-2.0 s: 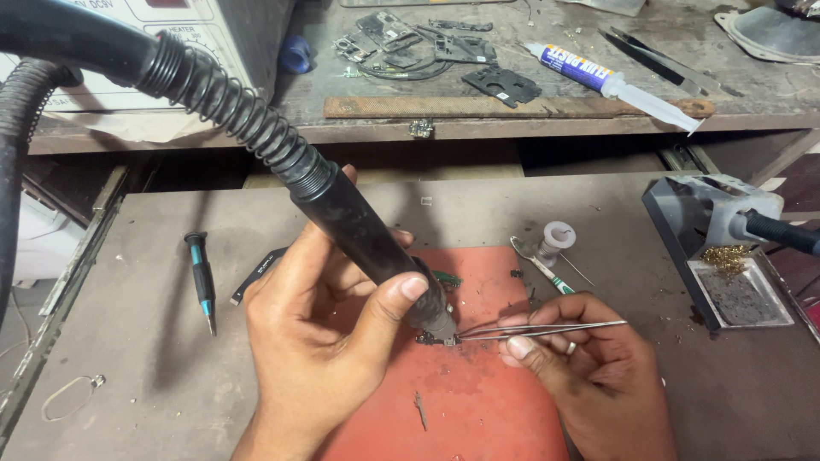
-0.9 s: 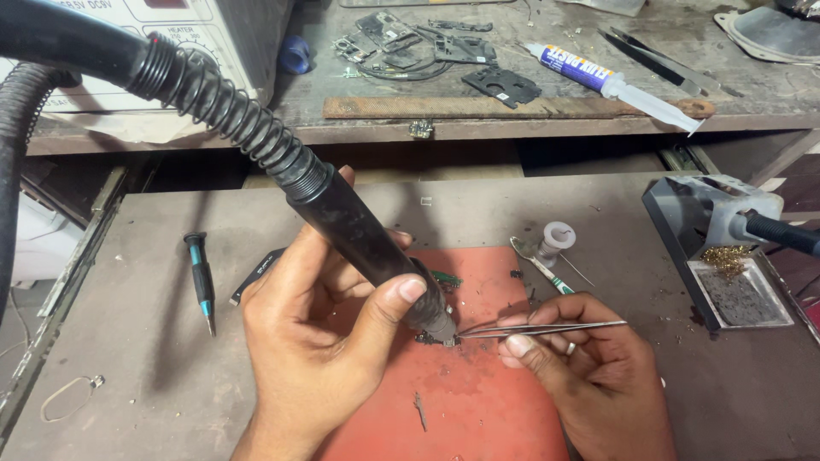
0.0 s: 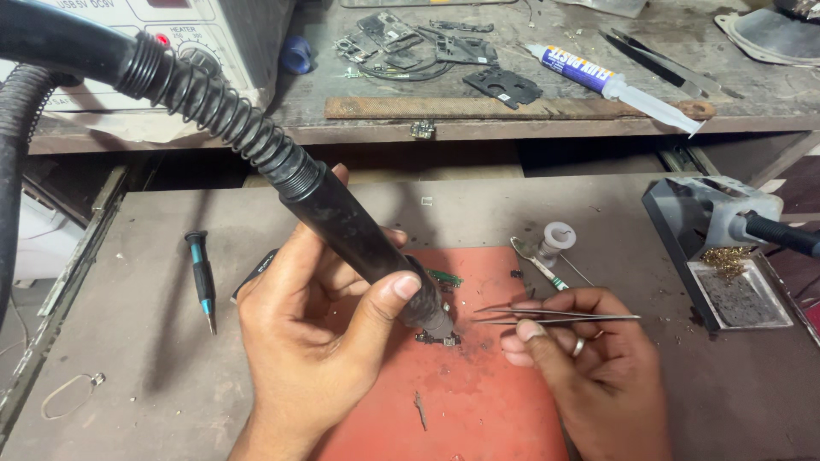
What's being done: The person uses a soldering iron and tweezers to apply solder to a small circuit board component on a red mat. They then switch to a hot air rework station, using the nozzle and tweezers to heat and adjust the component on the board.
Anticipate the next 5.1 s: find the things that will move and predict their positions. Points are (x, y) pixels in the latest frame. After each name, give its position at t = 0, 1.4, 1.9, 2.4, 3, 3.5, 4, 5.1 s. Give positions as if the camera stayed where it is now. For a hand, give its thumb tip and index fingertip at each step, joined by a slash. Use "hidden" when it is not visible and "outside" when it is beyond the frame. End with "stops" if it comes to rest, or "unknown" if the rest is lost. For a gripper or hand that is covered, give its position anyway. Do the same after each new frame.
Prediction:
curved metal tweezers: (556, 316) (536, 329) (533, 329) (533, 327) (534, 328) (540, 323) (554, 315) (533, 325)
right hand: (535, 330)/(549, 309) (517, 344)/(516, 324) (516, 342)/(513, 321) (516, 344)/(515, 321) (516, 342)/(512, 323) (520, 335)/(516, 316) (524, 323)/(527, 310) (514, 342)/(515, 319)

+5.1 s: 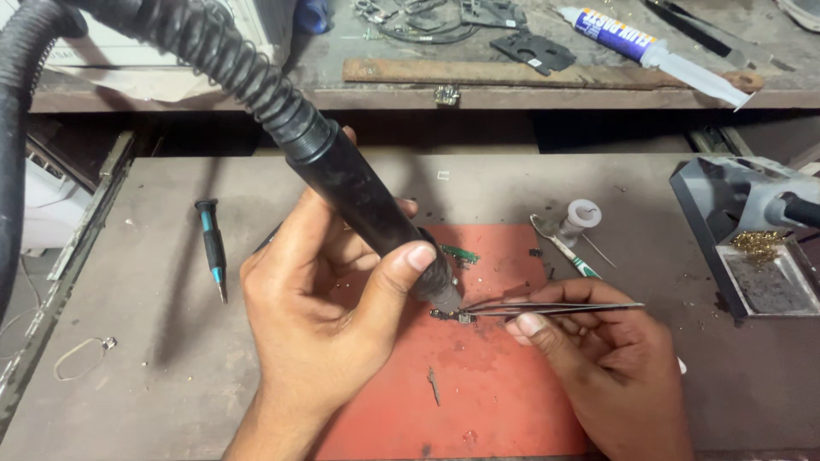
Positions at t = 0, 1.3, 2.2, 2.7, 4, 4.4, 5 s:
black hot air gun: (355, 195) (347, 193) (335, 187) (341, 201) (301, 193) stops
curved metal tweezers: (551, 307) (562, 303) (573, 302) (556, 307) (517, 303) stops
left hand: (420, 246)/(346, 142) (415, 246)/(334, 139) (410, 241)/(325, 133) (408, 253)/(330, 146) (373, 240)/(288, 138) stops
right hand: (530, 324)/(532, 301) (538, 316)/(540, 299) (545, 313)/(551, 294) (531, 324)/(537, 296) (494, 319)/(490, 298) stops

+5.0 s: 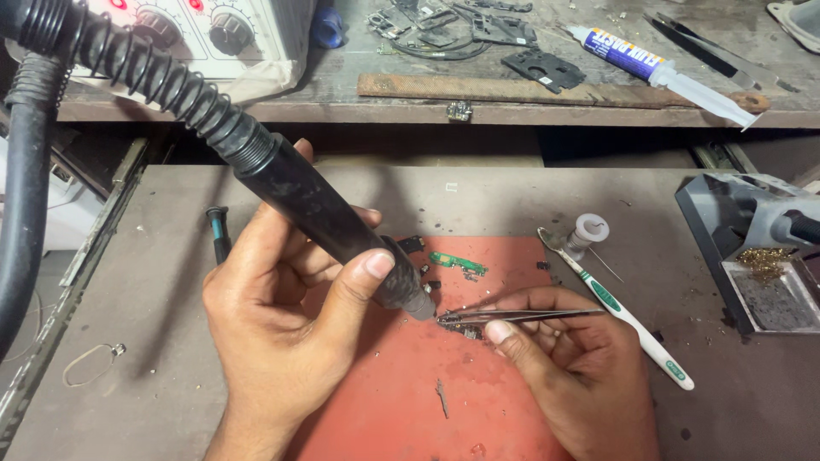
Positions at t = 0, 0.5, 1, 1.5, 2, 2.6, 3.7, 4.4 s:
curved metal tweezers: (521, 316) (523, 317) (522, 316) (522, 315) (521, 315) (521, 315) (557, 311) (531, 321)
right hand: (497, 330)/(494, 313) (502, 333)/(501, 313) (502, 331)/(500, 309) (501, 331)/(497, 312) (499, 331)/(495, 312) (499, 331)/(495, 312) (525, 323)/(529, 306) (505, 335)/(506, 316)

